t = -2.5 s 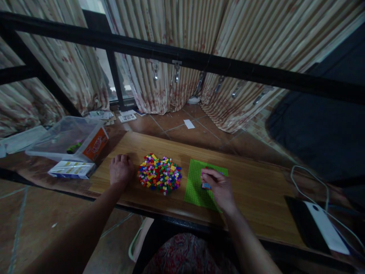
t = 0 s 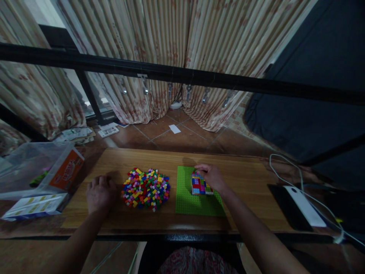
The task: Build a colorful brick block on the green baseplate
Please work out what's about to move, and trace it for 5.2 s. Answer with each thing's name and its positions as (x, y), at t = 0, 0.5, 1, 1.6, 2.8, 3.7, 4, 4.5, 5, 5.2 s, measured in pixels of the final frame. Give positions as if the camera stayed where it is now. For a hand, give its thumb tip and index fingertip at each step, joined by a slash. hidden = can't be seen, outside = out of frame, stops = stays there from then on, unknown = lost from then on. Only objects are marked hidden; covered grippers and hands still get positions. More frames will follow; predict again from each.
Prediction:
right hand: (198, 171)/(194, 169) (199, 170)/(196, 168) (171, 204)/(165, 204) (166, 201)/(165, 202) (200, 173)/(198, 174) (198, 174)/(197, 174) (199, 175)/(199, 172) (175, 196)/(171, 197) (169, 194)/(170, 196) (171, 195)/(170, 197)

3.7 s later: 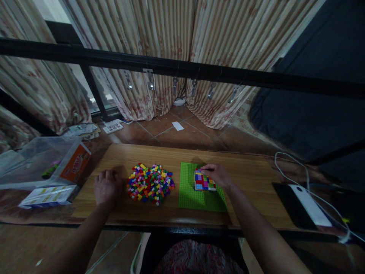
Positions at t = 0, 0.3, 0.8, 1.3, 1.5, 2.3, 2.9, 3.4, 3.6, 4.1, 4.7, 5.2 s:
small red brick: hidden hidden (171, 189) (171, 188) (172, 188) (210, 175) (204, 168) (201, 170) (201, 170) (202, 170) hidden hidden
right hand: (201, 171)/(200, 171) (202, 172)/(202, 169) (178, 192)/(175, 192) (172, 189)/(173, 191) (174, 190)/(173, 192) (211, 176)/(208, 174) (204, 170)/(203, 169) (202, 172)/(201, 169) (202, 172)/(201, 170) (202, 174)/(201, 171) (202, 168)/(200, 171) (204, 168)/(201, 172)

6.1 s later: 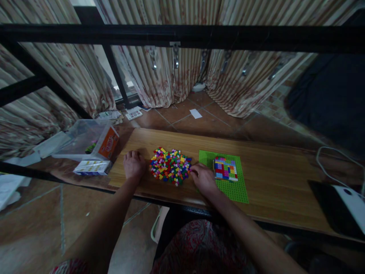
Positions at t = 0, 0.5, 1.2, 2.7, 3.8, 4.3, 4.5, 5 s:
right hand: (193, 172)/(189, 173) (194, 170)/(188, 168) (227, 161)/(222, 160) (216, 159)/(216, 156) (184, 189)/(182, 187) (185, 184)/(182, 182) (189, 184)/(185, 181) (187, 184)/(185, 186)

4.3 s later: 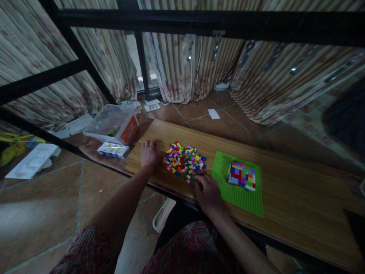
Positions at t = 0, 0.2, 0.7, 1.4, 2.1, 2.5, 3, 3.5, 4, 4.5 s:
right hand: (197, 182)/(194, 179) (202, 183)/(198, 179) (198, 182)/(197, 183) (205, 171)/(202, 172) (194, 177)/(193, 178) (196, 181)/(194, 184) (196, 182)/(193, 184) (203, 178)/(198, 174) (205, 178)/(201, 178) (207, 168)/(206, 170)

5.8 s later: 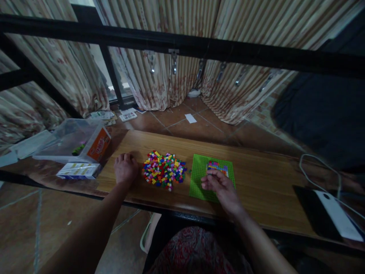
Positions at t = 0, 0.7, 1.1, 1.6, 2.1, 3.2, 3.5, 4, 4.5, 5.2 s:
small yellow brick: hidden hidden hidden hidden hidden hidden (188, 170) (204, 181) (215, 167) (214, 164)
right hand: (209, 175)/(207, 174) (218, 166)/(214, 164) (214, 165)/(211, 166) (217, 165)/(214, 166) (213, 161)/(211, 162) (193, 171)/(190, 172) (191, 172)/(187, 174) (196, 176)/(193, 176) (218, 167)/(214, 165) (217, 166)/(214, 164)

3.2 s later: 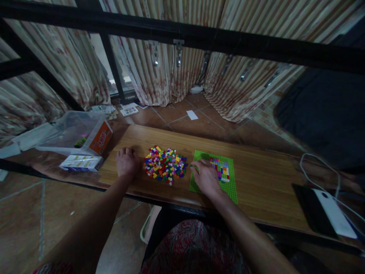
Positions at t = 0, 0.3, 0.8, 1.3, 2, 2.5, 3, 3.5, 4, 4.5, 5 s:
small yellow brick: hidden (189, 165) (204, 176) (216, 164) (215, 160) hidden hidden hidden hidden hidden hidden
right hand: (193, 166)/(190, 167) (192, 168)/(188, 170) (197, 171)/(194, 171) (218, 163)/(215, 161) (218, 162)/(215, 160) (218, 159)/(221, 157) (216, 159)/(215, 159) (215, 158)/(214, 160) (206, 169)/(203, 167) (171, 187)/(168, 187) (172, 182)/(170, 185)

